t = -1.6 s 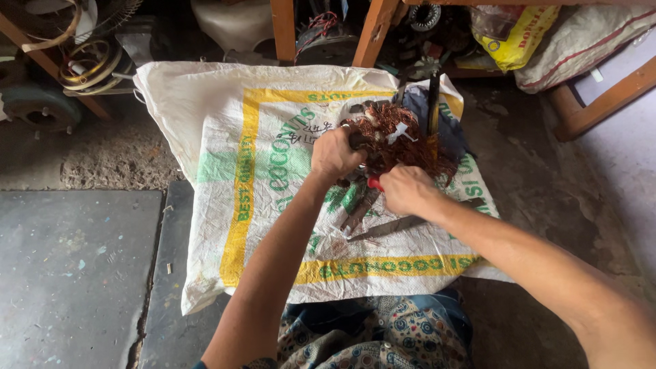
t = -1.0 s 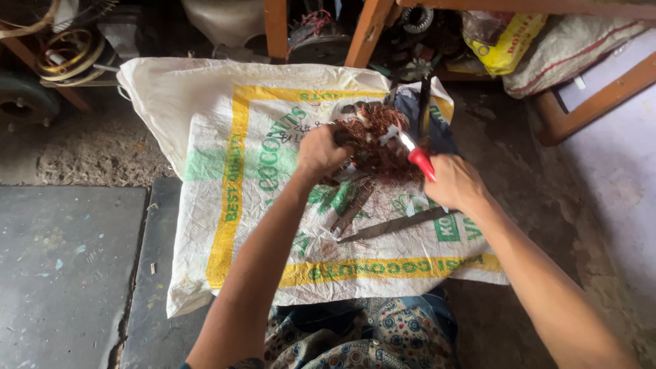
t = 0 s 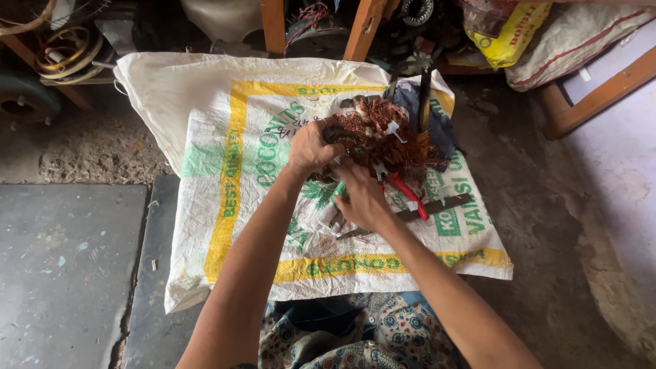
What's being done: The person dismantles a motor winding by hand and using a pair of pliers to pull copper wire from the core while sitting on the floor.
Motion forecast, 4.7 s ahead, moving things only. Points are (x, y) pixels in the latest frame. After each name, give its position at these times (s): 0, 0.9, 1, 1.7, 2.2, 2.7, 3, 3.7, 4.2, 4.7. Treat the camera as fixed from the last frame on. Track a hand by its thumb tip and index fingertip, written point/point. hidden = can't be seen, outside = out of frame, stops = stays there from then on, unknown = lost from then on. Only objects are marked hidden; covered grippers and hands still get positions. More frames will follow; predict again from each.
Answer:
right hand: (339, 192)/(338, 173) (356, 167)/(350, 170) (346, 169)/(346, 176) (345, 164)/(344, 165) (355, 161)/(350, 163) (347, 169)/(344, 171) (342, 174)/(340, 180) (344, 160)/(344, 159) (345, 164)/(343, 166) (348, 166)/(344, 166)

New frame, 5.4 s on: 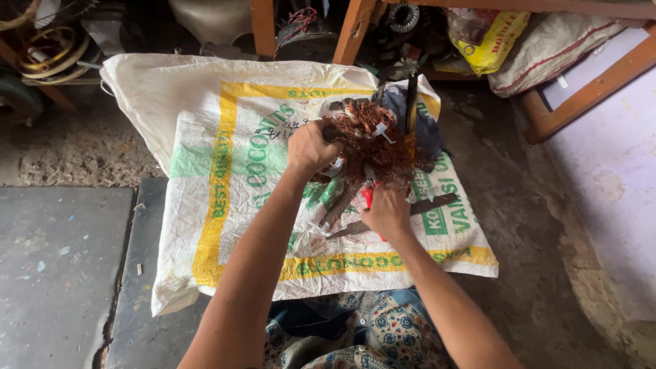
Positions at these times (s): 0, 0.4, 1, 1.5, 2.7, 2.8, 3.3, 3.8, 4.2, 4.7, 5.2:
red-handled pliers: (370, 194) (375, 173) (365, 185) (360, 185) (376, 166) (382, 156) (379, 180) (366, 188) (367, 185) (379, 157) (367, 175)
motor stator core with copper windings: (329, 150) (328, 150) (327, 151) (328, 151) (308, 153) (313, 156) (332, 151) stops
white insulation strip: (336, 166) (335, 164) (333, 167) (337, 167) (353, 138) (363, 126) (361, 166) (353, 155) (364, 164) stops
left hand: (335, 146)/(333, 133) (334, 145)/(330, 136) (333, 148)/(333, 138) (338, 149)/(340, 137) (321, 145)/(306, 139) (332, 147)/(316, 139) (351, 145)/(324, 143) (353, 144)/(323, 142) (353, 145)/(321, 146) (351, 143)/(318, 140) (353, 137)/(320, 133)
right hand: (365, 211)/(380, 193) (379, 200)/(377, 190) (379, 209)/(365, 199) (374, 206)/(368, 203) (381, 197)/(376, 194) (389, 188)/(384, 184) (413, 210)/(409, 205) (390, 210)/(388, 207) (370, 209)/(373, 205) (384, 206)/(387, 198) (387, 206)/(386, 202)

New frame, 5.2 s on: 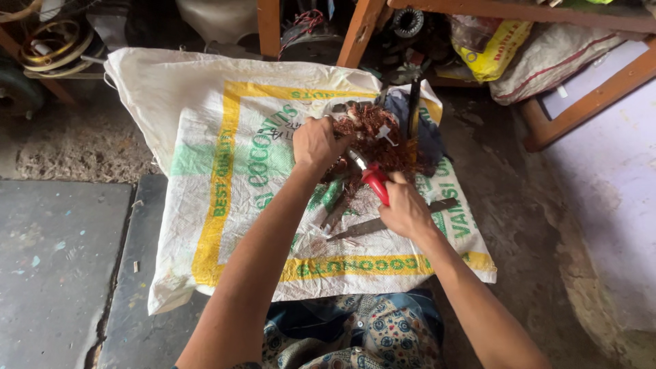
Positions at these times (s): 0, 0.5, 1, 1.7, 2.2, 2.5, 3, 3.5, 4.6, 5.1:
red-handled pliers: (373, 177) (362, 183) (361, 183) (353, 184) (355, 183) (351, 179) (369, 187) (360, 184) (378, 188) (406, 171)
right hand: (390, 208)/(389, 204) (379, 203)/(383, 197) (377, 205)/(384, 201) (371, 210)/(382, 205) (380, 208)/(384, 201) (390, 201)/(388, 190) (396, 206)/(391, 202) (375, 207)/(377, 203) (392, 210)/(390, 208) (405, 196)/(405, 190)

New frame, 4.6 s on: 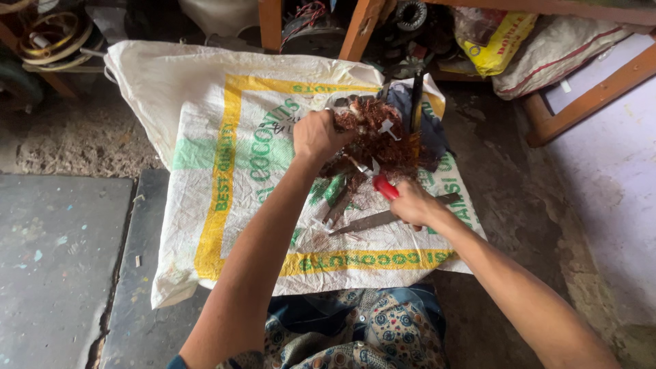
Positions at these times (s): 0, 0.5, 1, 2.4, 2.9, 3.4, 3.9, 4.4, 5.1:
red-handled pliers: (383, 184) (418, 169) (371, 188) (362, 194) (375, 190) (387, 192) (381, 189) (397, 202) (397, 202)
left hand: (355, 134)/(327, 136) (359, 145)/(340, 129) (365, 147)/(335, 137) (363, 162)/(346, 147) (345, 142)/(323, 122) (337, 128)/(333, 133) (331, 130)/(328, 143) (326, 133)/(332, 138) (325, 131)/(328, 132)
right hand: (397, 207)/(395, 205) (410, 193)/(409, 187) (369, 207)/(373, 203) (371, 216)/(372, 211) (388, 207)/(384, 208) (409, 211)/(398, 201) (393, 204)/(391, 202) (349, 164)/(349, 166) (339, 175)/(334, 159)

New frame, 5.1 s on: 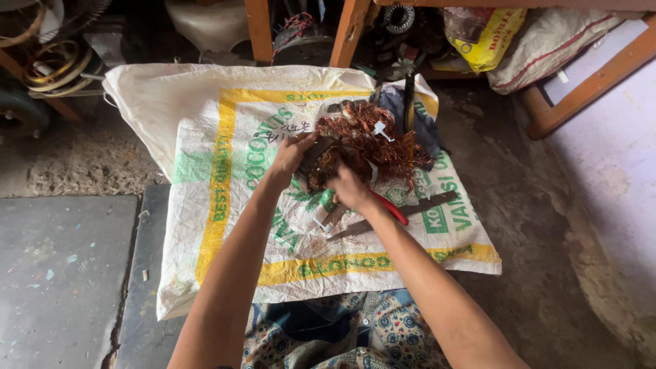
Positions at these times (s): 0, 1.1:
left hand: (311, 138)/(316, 138) (321, 155)/(320, 128)
right hand: (328, 180)/(323, 164) (370, 210)/(383, 186)

